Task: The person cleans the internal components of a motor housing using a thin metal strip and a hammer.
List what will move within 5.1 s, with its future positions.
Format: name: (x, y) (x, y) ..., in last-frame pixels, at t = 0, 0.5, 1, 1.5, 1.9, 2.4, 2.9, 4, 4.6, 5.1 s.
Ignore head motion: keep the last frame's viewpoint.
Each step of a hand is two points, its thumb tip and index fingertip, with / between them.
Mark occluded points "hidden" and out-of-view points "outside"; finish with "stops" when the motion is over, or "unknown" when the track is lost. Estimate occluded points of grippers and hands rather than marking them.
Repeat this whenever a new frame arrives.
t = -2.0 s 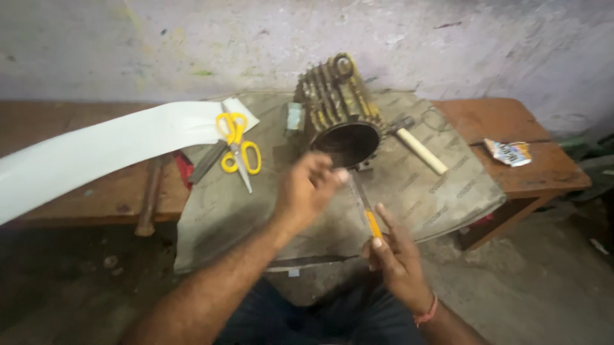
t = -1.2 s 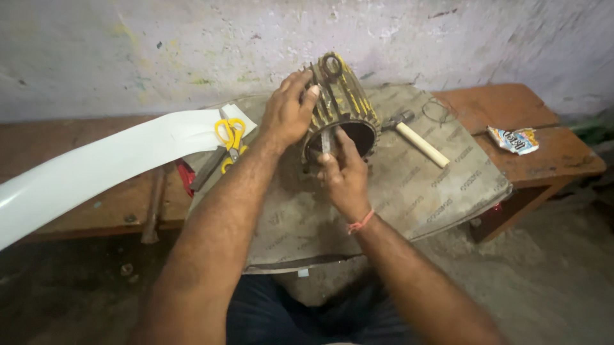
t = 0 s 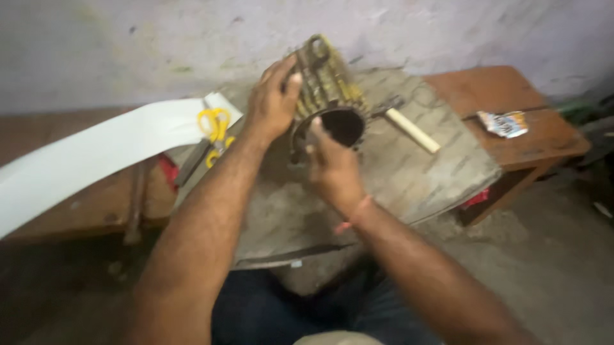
yellow finned motor housing: (325, 98) (328, 101) (331, 100) (337, 104) (330, 103) (332, 98) (332, 88) (320, 97) (320, 97) (332, 103)
thin metal strip with orange end: (312, 144) (322, 154) (313, 144) (324, 152) (323, 151) (323, 148) (311, 129) (345, 170) (338, 178) hidden
left hand: (296, 82)/(291, 64) (298, 81)/(293, 62) (300, 83)/(296, 64) (302, 81)/(295, 62) (304, 78)/(299, 58) (300, 76)/(294, 56) (298, 78)/(292, 59) (294, 110)/(282, 93) (337, 172)/(331, 173) (339, 79)/(317, 25)
right hand: (315, 154)/(317, 127) (328, 167)/(325, 146) (325, 161)/(316, 132) (332, 171)/(334, 144) (324, 169)/(309, 137) (332, 163)/(325, 135) (317, 155)/(318, 121) (342, 174)/(354, 131) (335, 205)/(341, 167) (331, 164)/(337, 117)

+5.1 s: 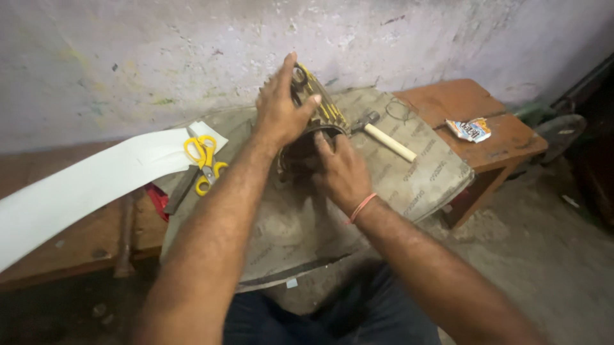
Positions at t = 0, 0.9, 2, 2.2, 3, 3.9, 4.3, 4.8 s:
yellow finned motor housing: (312, 120) (303, 122) (312, 117) (311, 117) (318, 108) (309, 117) stops
left hand: (316, 98)/(290, 51) (308, 93)/(284, 50) (311, 87)/(286, 43) (308, 91)/(285, 47) (314, 82)/(291, 35) (305, 89)/(282, 46) stops
right hand: (317, 176)/(318, 133) (320, 150)/(327, 138) (307, 161)/(314, 151) (331, 147)/(337, 139) (303, 159)/(308, 148) (327, 153)/(331, 142) (297, 162)/(304, 149) (299, 151)/(305, 128)

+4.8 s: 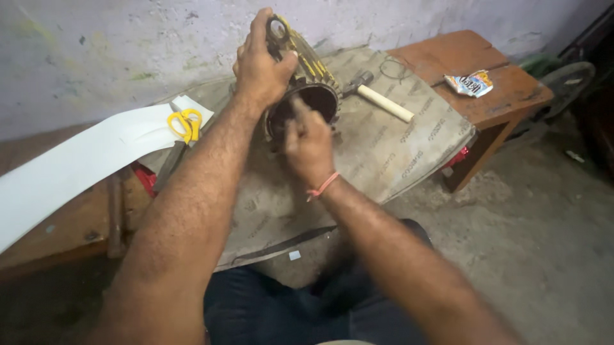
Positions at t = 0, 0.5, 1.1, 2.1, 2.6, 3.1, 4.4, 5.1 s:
yellow finned motor housing: (298, 84) (294, 84) (291, 78) (283, 56) (284, 50) (278, 58) (289, 55) (287, 64)
left hand: (290, 57)/(264, 9) (289, 59)/(261, 11) (318, 77)/(282, 21) outside/(261, 17) outside/(259, 5) outside/(250, 1) outside/(255, 2) (253, 6)/(255, 11)
right hand: (290, 122)/(294, 97) (291, 147)/(280, 125) (343, 146)/(334, 117) (276, 71)/(272, 46) (293, 90)/(285, 83) (319, 102)/(308, 100) (321, 101)/(322, 98) (299, 107)/(299, 101)

